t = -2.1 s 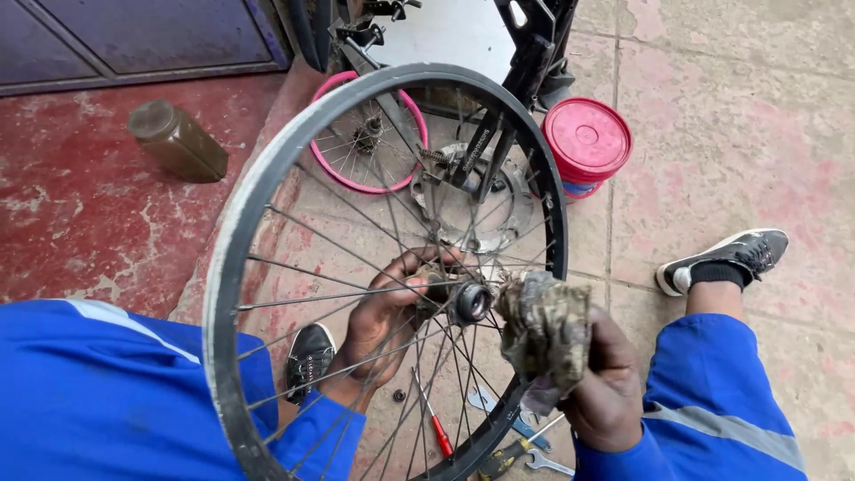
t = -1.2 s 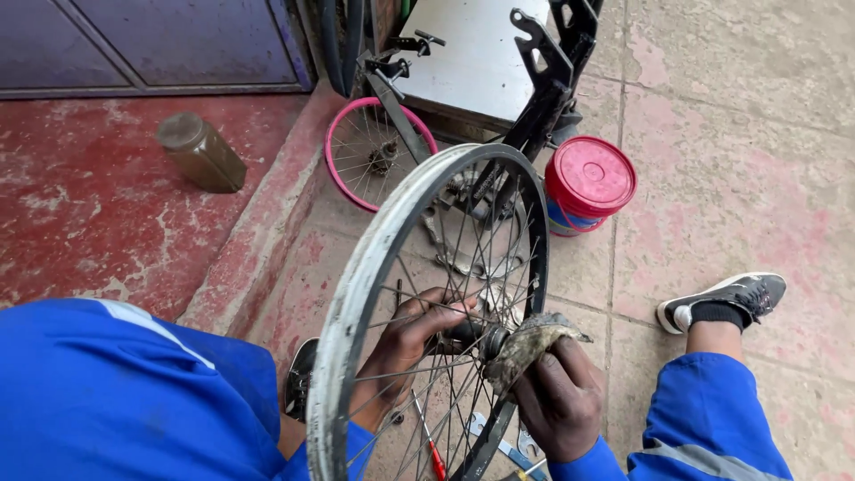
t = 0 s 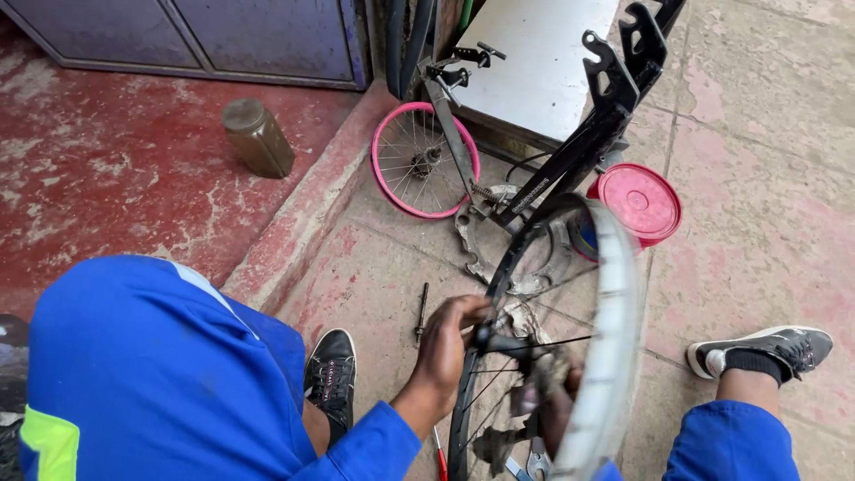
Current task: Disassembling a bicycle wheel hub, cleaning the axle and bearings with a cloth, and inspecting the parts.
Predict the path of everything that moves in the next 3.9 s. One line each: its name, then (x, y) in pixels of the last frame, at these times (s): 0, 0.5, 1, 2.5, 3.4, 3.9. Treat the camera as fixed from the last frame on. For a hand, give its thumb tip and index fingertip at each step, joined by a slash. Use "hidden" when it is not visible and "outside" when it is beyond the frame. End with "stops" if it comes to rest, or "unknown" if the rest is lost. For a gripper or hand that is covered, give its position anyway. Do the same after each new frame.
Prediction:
black and silver spoked bicycle wheel: (528, 350) (520, 356) (527, 359) (521, 365) (503, 364) (512, 364)
greasy cleaning cloth: (534, 394) (526, 387) (533, 383) (531, 391) (508, 395) (512, 393)
left hand: (461, 305)/(493, 304) (478, 309)/(494, 285) (493, 314)/(529, 301) (497, 319)/(531, 302) (466, 299)/(482, 332) (473, 297)/(460, 290)
right hand: (542, 370)/(556, 349) (519, 390)/(517, 362) (529, 386)/(524, 372) (527, 383)/(515, 371) (519, 376)/(516, 364) (527, 371)/(510, 362)

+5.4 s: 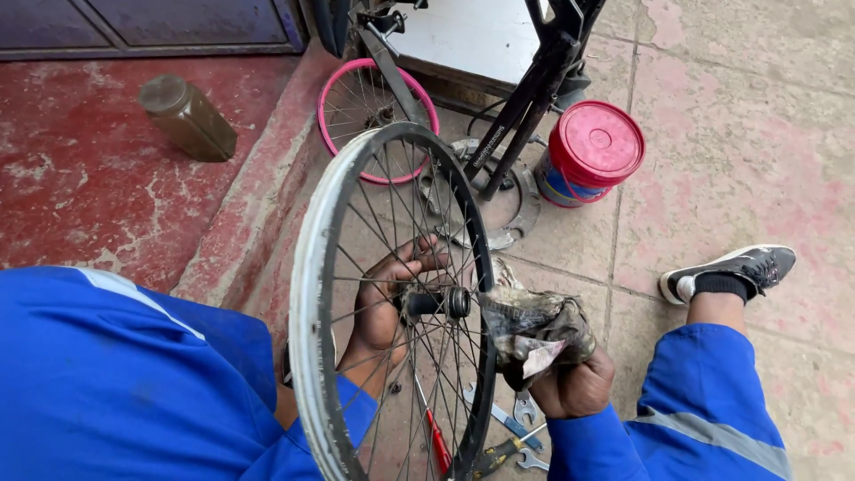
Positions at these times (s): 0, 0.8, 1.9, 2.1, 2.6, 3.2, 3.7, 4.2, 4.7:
black and silver spoked bicycle wheel: (417, 303) (421, 312) (446, 316) (452, 312) (467, 316) (454, 318) (472, 317) (461, 325) (468, 310)
greasy cleaning cloth: (537, 331) (489, 329) (510, 333) (518, 332) (519, 333) (510, 335) (522, 338) (513, 340) (532, 335)
left hand: (411, 273)/(432, 238) (416, 279)/(440, 247) (433, 283)/(451, 279) (428, 277)/(454, 285) (415, 265)/(455, 231) (415, 259)/(458, 264) (438, 262)/(475, 260) (428, 262)/(465, 236) (424, 267)/(452, 249)
right hand: (569, 335)/(555, 317) (485, 348)/(478, 326) (500, 340)/(493, 331) (508, 336)/(504, 326) (506, 345)/(499, 329) (505, 340)/(489, 337) (510, 343)/(504, 338) (506, 345)/(500, 345) (516, 338)/(511, 329)

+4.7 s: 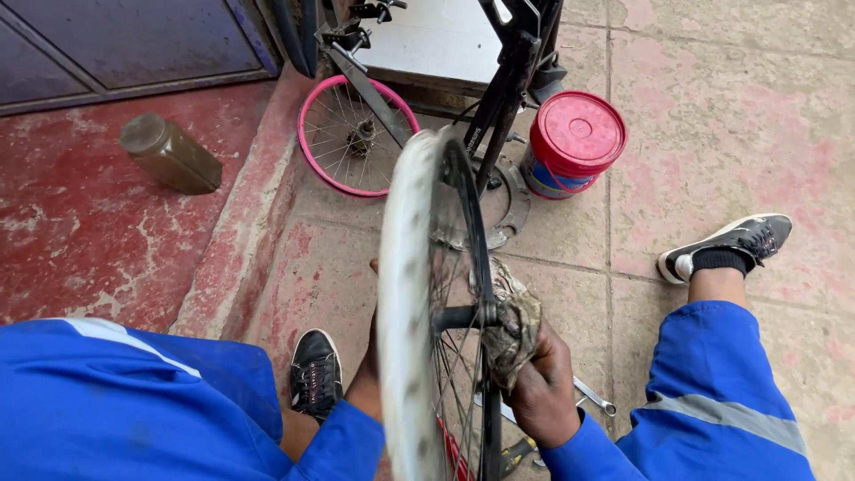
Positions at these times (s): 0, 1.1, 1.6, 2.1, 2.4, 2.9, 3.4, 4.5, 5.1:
black and silver spoked bicycle wheel: (446, 318) (438, 328) (428, 326) (356, 301) (354, 303) (352, 305) (383, 308) (464, 335) (480, 336)
greasy cleaning cloth: (512, 337) (580, 334) (543, 321) (567, 303) (544, 292) (510, 301) (506, 316) (472, 365) (482, 362)
left hand: (398, 279)/(426, 257) (401, 266)/(441, 284) (389, 268)/(433, 281) (317, 257)/(352, 255) (310, 261)/(343, 264) (305, 264)/(337, 266) (342, 257)/(373, 264) (413, 278)/(435, 282) (423, 275)/(408, 272)
right hand: (497, 341)/(490, 333) (612, 318)/(554, 288) (578, 323)/(541, 302) (589, 288)/(584, 280) (551, 304)/(576, 282) (542, 298)/(542, 277) (513, 308)/(545, 315) (485, 332)/(479, 347) (491, 323)/(479, 338)

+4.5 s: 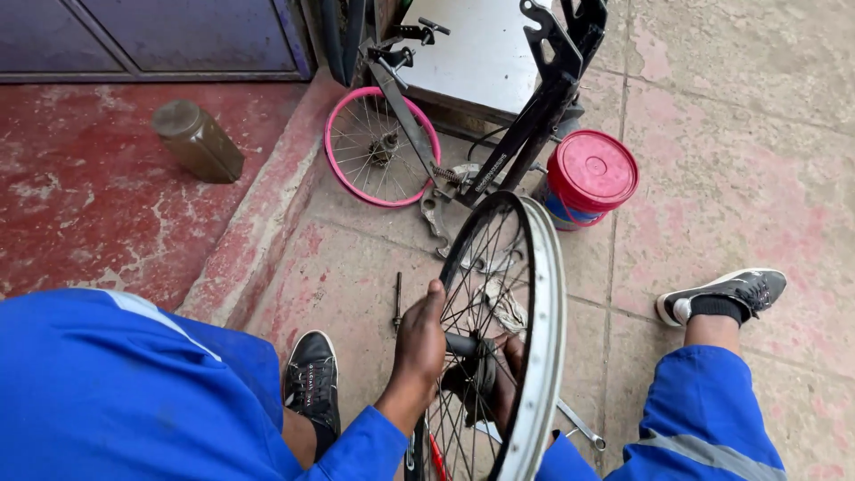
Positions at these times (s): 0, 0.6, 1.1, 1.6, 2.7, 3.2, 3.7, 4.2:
black and silver spoked bicycle wheel: (474, 347) (490, 350) (501, 352) (466, 356) (475, 346) (445, 351) (481, 355) (461, 356)
greasy cleaning cloth: (478, 378) (488, 376) (499, 377) (499, 357) hidden (478, 368) (473, 378) (488, 366)
left hand: (433, 286)/(450, 293) (445, 285)/(424, 280) (473, 299)/(438, 236) (413, 286)/(431, 293) (424, 261)/(464, 236) (413, 273)/(433, 270) (409, 275)/(423, 248) (431, 281)/(461, 288)
right hand: (494, 347)/(486, 361) (501, 339)/(488, 352) (515, 344)/(500, 342) (488, 364)/(479, 353) (515, 368)/(502, 338) (487, 351)/(487, 371) (493, 343)/(482, 358) (491, 346)/(483, 362)

